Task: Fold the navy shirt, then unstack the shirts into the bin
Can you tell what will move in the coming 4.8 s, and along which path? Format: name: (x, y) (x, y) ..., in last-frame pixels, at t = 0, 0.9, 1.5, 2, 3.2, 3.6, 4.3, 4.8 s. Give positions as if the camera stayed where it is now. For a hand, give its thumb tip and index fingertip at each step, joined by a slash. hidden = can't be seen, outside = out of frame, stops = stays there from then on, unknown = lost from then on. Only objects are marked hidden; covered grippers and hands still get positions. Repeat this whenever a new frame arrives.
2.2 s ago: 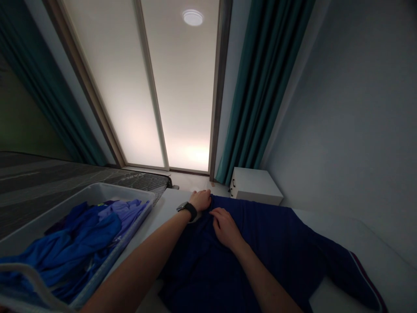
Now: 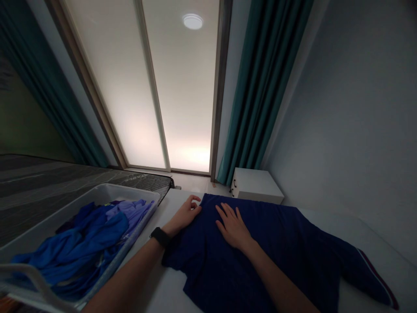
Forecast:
navy polo shirt: (254, 248) (258, 248) (257, 248) (259, 248) (264, 261) (264, 263) (263, 256) (265, 263)
left hand: (200, 208)/(201, 204) (213, 188)/(210, 185) (208, 193)/(208, 190) (197, 209)/(197, 204) (171, 240)/(172, 220) (163, 231)/(167, 221) (167, 222)/(174, 220) (191, 255)/(192, 230)
right hand: (217, 222)/(216, 207) (226, 216)/(220, 210) (226, 217)/(231, 206) (217, 229)/(216, 214) (208, 263)/(201, 243) (209, 263)/(201, 244) (204, 283)/(191, 264) (200, 294)/(193, 253)

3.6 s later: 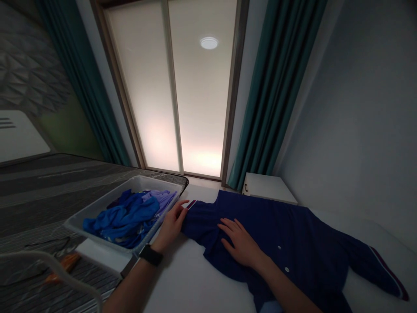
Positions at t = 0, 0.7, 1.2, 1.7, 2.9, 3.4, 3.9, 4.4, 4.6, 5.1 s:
navy polo shirt: (272, 242) (272, 241) (273, 242) (272, 241) (258, 242) (254, 239) (255, 238) (248, 234) (248, 236) (246, 239)
left hand: (188, 210)/(190, 204) (189, 207)/(194, 207) (209, 232)/(210, 213) (201, 245)/(206, 221) (202, 238)/(203, 220) (220, 208)/(219, 196) (220, 195)/(214, 188) unknown
right hand: (224, 240)/(217, 226) (221, 252)/(210, 238) (218, 260)/(211, 231) (219, 261)/(212, 232) (234, 245)/(234, 224) unknown

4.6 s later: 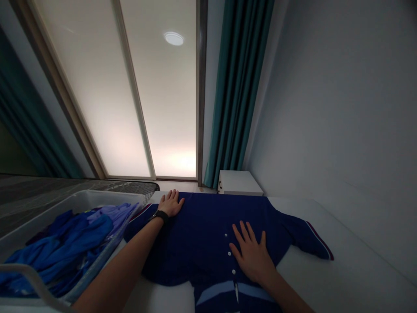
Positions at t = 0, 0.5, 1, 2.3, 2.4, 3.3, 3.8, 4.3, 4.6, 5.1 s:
right hand: (230, 244)/(233, 226) (226, 252)/(232, 233) (227, 222)/(226, 214) (230, 201)/(235, 194) (230, 201)/(235, 194) (247, 212)/(252, 204) (246, 212)/(252, 204) unknown

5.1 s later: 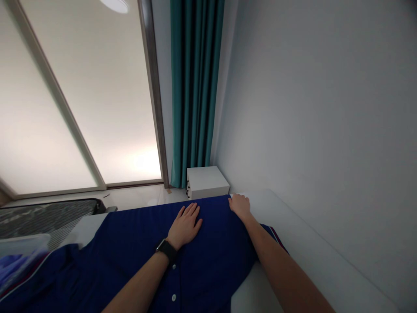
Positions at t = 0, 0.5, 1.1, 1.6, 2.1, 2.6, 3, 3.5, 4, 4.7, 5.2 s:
left hand: (201, 220)/(200, 208) (200, 220)/(201, 208) (202, 218)/(202, 206) (221, 212)/(220, 201) (222, 213)/(221, 203) (222, 213)/(221, 203) (222, 213)/(221, 202) (220, 212)/(221, 200) (220, 212)/(221, 201) (217, 208)/(212, 199) (217, 209)/(213, 198)
right hand: (230, 199)/(234, 200) (233, 203)/(233, 197) (238, 210)/(236, 203) (239, 211)/(238, 206) (245, 211)/(241, 207) (232, 200)/(232, 198) (232, 204)/(231, 204) (229, 195)/(227, 195) (223, 196)/(227, 200) (231, 201)/(229, 196) (248, 216)/(244, 209)

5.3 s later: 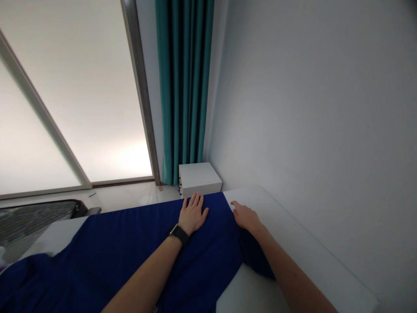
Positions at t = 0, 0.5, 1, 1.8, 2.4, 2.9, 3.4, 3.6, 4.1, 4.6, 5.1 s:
left hand: (208, 208)/(204, 196) (207, 209)/(204, 198) (208, 209)/(204, 198) (225, 233)/(223, 216) (227, 234)/(224, 221) outside outside outside outside outside outside
right hand: (236, 210)/(232, 203) (220, 201)/(222, 192) (224, 206)/(224, 197) (233, 222)/(229, 211) (261, 238)/(259, 235) (263, 233)/(256, 225) (269, 231)/(264, 221) (267, 231)/(262, 223) (263, 259)/(259, 229) (275, 227)/(274, 211) (277, 233)/(271, 221)

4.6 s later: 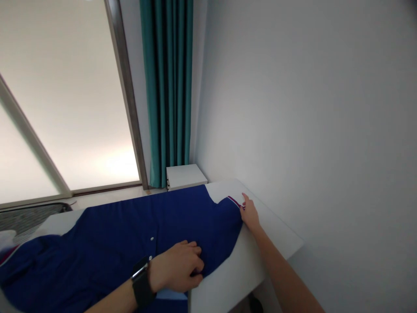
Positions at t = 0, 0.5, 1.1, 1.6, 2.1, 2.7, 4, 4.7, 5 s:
left hand: (200, 276)/(195, 278) (226, 265)/(223, 261) (225, 259)/(227, 260) (213, 195)/(216, 196) (217, 202)/(216, 203) (217, 198)/(215, 200) (223, 196)/(229, 192) (225, 196)/(229, 195) (232, 241)/(228, 237)
right hand: (242, 205)/(242, 194) (244, 210)/(240, 203) (227, 208)/(229, 198) (237, 207)/(236, 206) (242, 203)/(245, 201) (243, 206)/(243, 198) (246, 208)/(243, 202) (242, 208)/(244, 198) (242, 207)/(243, 199)

